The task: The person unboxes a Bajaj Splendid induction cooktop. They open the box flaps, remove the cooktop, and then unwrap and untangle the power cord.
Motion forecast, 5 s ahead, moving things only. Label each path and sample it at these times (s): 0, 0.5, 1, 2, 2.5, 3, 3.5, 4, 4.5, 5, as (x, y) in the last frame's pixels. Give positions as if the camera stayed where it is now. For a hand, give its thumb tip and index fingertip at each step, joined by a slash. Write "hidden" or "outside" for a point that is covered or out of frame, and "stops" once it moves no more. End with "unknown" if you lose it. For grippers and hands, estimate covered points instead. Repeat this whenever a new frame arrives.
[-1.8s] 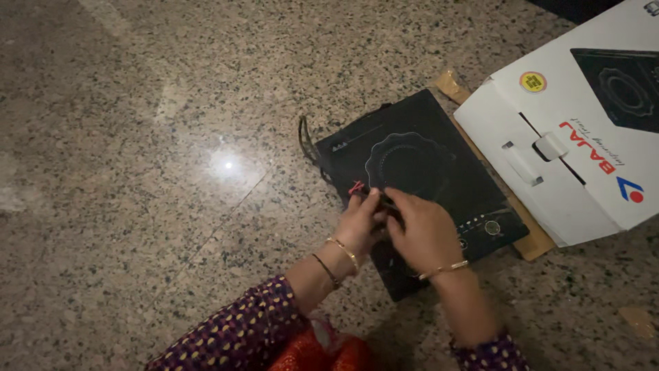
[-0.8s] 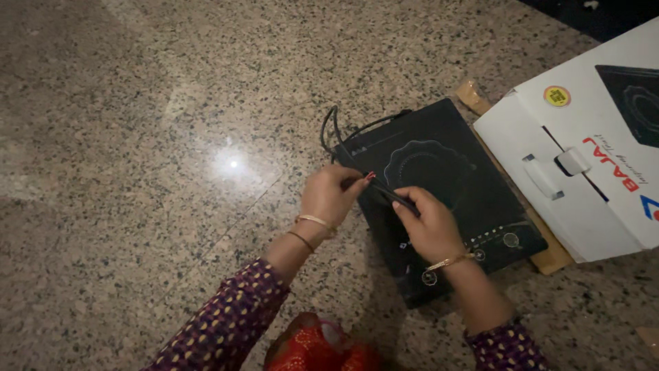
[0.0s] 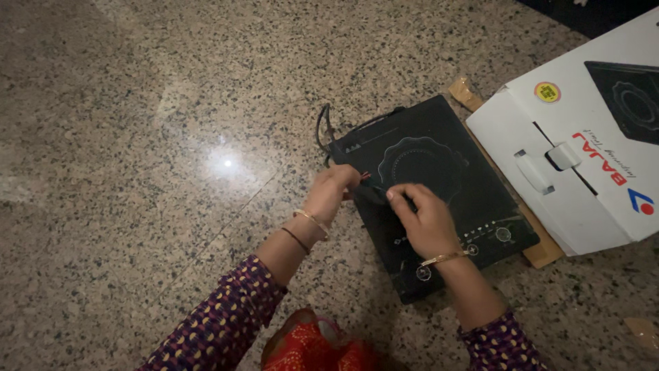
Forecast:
black power cord with plug: (367, 187) (363, 186) (361, 184) (362, 177) (367, 179) (369, 183) (375, 193) (377, 199) (376, 203) (383, 219)
red rubber band: (364, 176) (376, 178) (370, 177) (398, 183) (406, 190) (413, 193) (418, 204) (414, 215) (419, 216) (407, 213)
left hand: (353, 171)/(358, 183) (391, 203)/(408, 172) (389, 209)/(391, 161) (402, 196)/(390, 170) (399, 188)/(390, 171) (400, 185)/(393, 172) (392, 189)/(382, 186) (384, 195)/(379, 188) (388, 202)/(379, 191) (382, 219)/(376, 211)
right hand: (391, 194)/(393, 193) (398, 193)/(406, 184) (391, 199)/(392, 187) (431, 198)/(423, 205) (442, 212)/(434, 201) (447, 215)/(439, 222) (460, 216)/(449, 203) (454, 220)/(443, 225) (467, 232)/(458, 233) (450, 215)/(442, 219)

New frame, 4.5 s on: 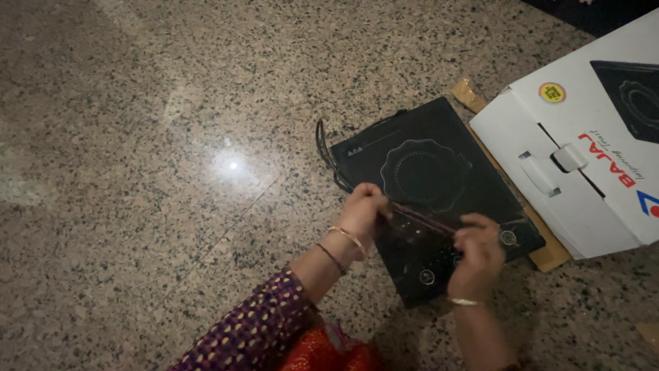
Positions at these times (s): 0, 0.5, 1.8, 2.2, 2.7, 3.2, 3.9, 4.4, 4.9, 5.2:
black power cord with plug: (377, 205) (384, 221) (377, 202) (378, 198) (377, 198) (378, 203) (378, 195) (378, 196) (384, 198) (384, 202)
red rubber band: (420, 218) (409, 215) (367, 191) (375, 189) (377, 190) (377, 188) (378, 185) (387, 193) (396, 201) (401, 206)
left hand: (389, 204)/(381, 193) (383, 221)/(378, 213) (363, 203)/(372, 200) (363, 195)/(355, 192) (366, 192)/(363, 191) (372, 190)/(370, 200) (362, 213)/(408, 178) (377, 202)/(393, 182) (387, 209)/(399, 177) (386, 211)/(393, 194)
right hand: (469, 234)/(460, 235) (452, 216)/(444, 221) (396, 241)/(405, 223) (414, 235)/(415, 226) (419, 235)/(419, 226) (436, 220)/(415, 219) (438, 202)/(435, 200) (443, 202)/(442, 201) (391, 220)/(404, 204) (402, 216)/(400, 220)

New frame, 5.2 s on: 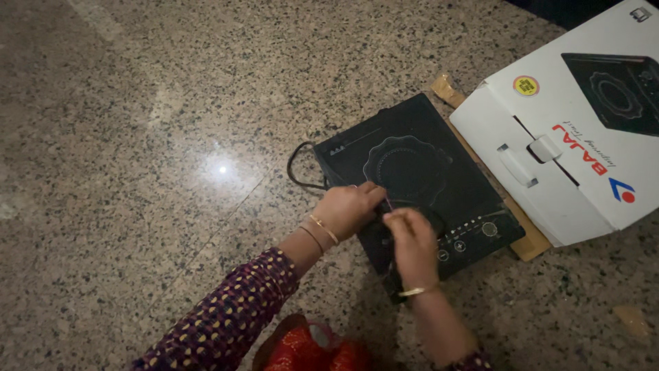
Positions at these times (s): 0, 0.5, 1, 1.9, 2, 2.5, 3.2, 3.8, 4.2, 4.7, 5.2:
black power cord with plug: (373, 203) (366, 193) (372, 185) (363, 193) (362, 198) (367, 204) (363, 201) (365, 191) (368, 205) (356, 204) (357, 205)
red rubber band: (389, 206) (402, 199) (405, 211) (395, 215) (400, 215) (373, 194) (375, 191) (376, 189) (369, 193) (361, 198) (361, 195)
left hand: (375, 212)/(381, 195) (370, 204)/(373, 192) (372, 197)/(375, 181) (370, 203)/(373, 188) (370, 210)/(374, 197) (366, 214)/(369, 198) (359, 212)/(357, 189) (355, 194)/(351, 182) (365, 207)/(362, 200) (346, 201)/(344, 193) (345, 203)/(359, 193)
right hand: (390, 216)/(389, 221) (461, 207)/(448, 220) (461, 227)/(454, 231) (433, 243)/(426, 245) (438, 229)/(430, 228) (457, 197)/(450, 196) (379, 221)/(378, 205) (401, 199)/(392, 183) (384, 233)/(382, 222) (379, 224)/(385, 218) (379, 212)/(378, 197)

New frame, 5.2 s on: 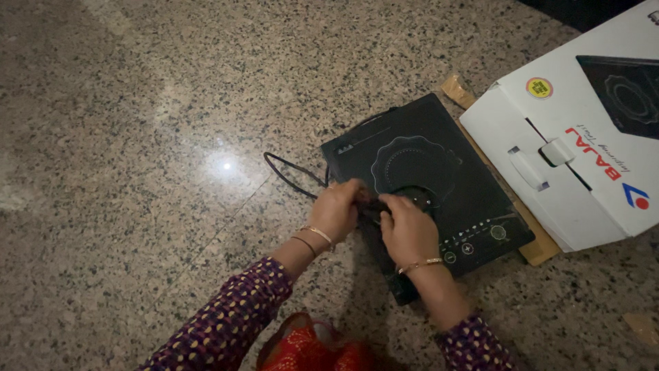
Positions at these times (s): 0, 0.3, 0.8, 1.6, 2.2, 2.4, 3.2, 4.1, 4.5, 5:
black power cord with plug: (361, 205) (363, 205) (363, 206) (363, 205) (362, 206) (360, 204) (364, 204) (368, 209) (371, 217) (373, 215)
red rubber band: (366, 195) (366, 194) (366, 194) (367, 193) (363, 196) (364, 196) (372, 197) (399, 198) (402, 204) (394, 201)
left hand: (349, 203)/(364, 193) (349, 202)/(361, 186) (359, 203)/(359, 180) (369, 198)/(363, 183) (355, 180)/(351, 172) (356, 180)/(351, 173) (363, 186)/(367, 181) (364, 221)/(370, 202) (367, 236)/(386, 207) (364, 230)/(389, 203)
right hand: (384, 212)/(383, 197) (383, 208)/(381, 196) (371, 200)/(372, 197) (373, 198)/(373, 192) (372, 211)/(376, 197) (368, 207)/(372, 203) (373, 207)/(376, 202) (427, 185)/(425, 182) (424, 195)/(423, 186) (403, 212)/(410, 202)

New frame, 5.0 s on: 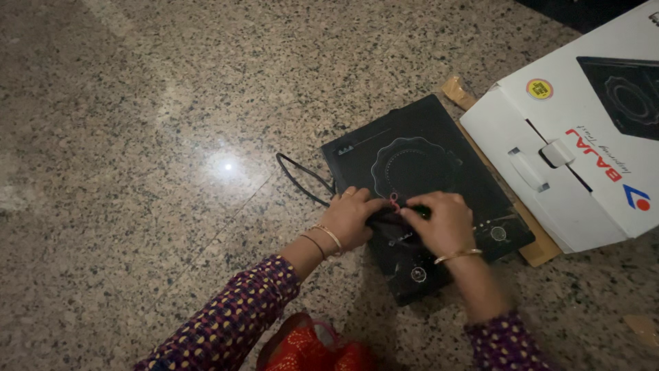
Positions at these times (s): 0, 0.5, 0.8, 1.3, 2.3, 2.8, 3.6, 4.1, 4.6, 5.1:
black power cord with plug: (373, 215) (374, 215) (378, 210) (383, 210) (387, 211) (385, 206) (378, 175) (391, 203) (387, 210) (352, 156)
red rubber band: (394, 202) (400, 206) (430, 193) (417, 200) (452, 204) (472, 206) (394, 165) (420, 216) (431, 241) (421, 241)
left hand: (365, 231)/(389, 204) (363, 229)/(383, 205) (370, 221)/(376, 204) (381, 224)/(382, 207) (385, 218)/(394, 197) (391, 215)/(393, 195) (384, 192)/(396, 158) (346, 190)/(361, 148) (312, 198)/(317, 183) (302, 99)/(308, 57)
right hand: (403, 213)/(410, 203) (405, 203)/(407, 200) (465, 192)/(461, 193) (452, 202)/(432, 194) (463, 205)/(466, 195) (504, 206)/(509, 197) (414, 220)/(430, 197) (440, 196)/(440, 185) (454, 208)/(459, 182) (444, 226)/(440, 196)

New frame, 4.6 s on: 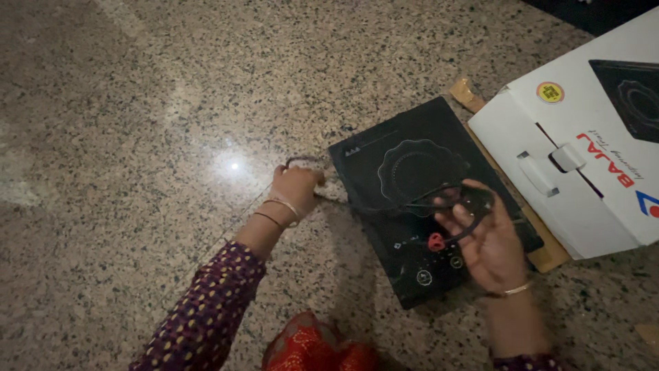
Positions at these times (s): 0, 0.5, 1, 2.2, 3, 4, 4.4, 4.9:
black power cord with plug: (391, 210) (357, 155) (361, 132) (617, 16) (653, 67) outside outside outside
red rubber band: (436, 242) (425, 241) (412, 241) hidden hidden hidden hidden hidden
left hand: (316, 197)/(322, 183) (308, 98)/(313, 56) (363, 76)/(364, 42) (442, 163)/(429, 154) (397, 140)/(403, 134) (458, 159)/(452, 151) (588, 124)/(569, 133) (656, 102)/outside
right hand: (459, 209)/(465, 183) (449, 227)/(446, 197) (478, 211)/(494, 178) (567, 22)/(592, 21) (637, 113)/(657, 109) outside outside (640, 130)/(630, 114)

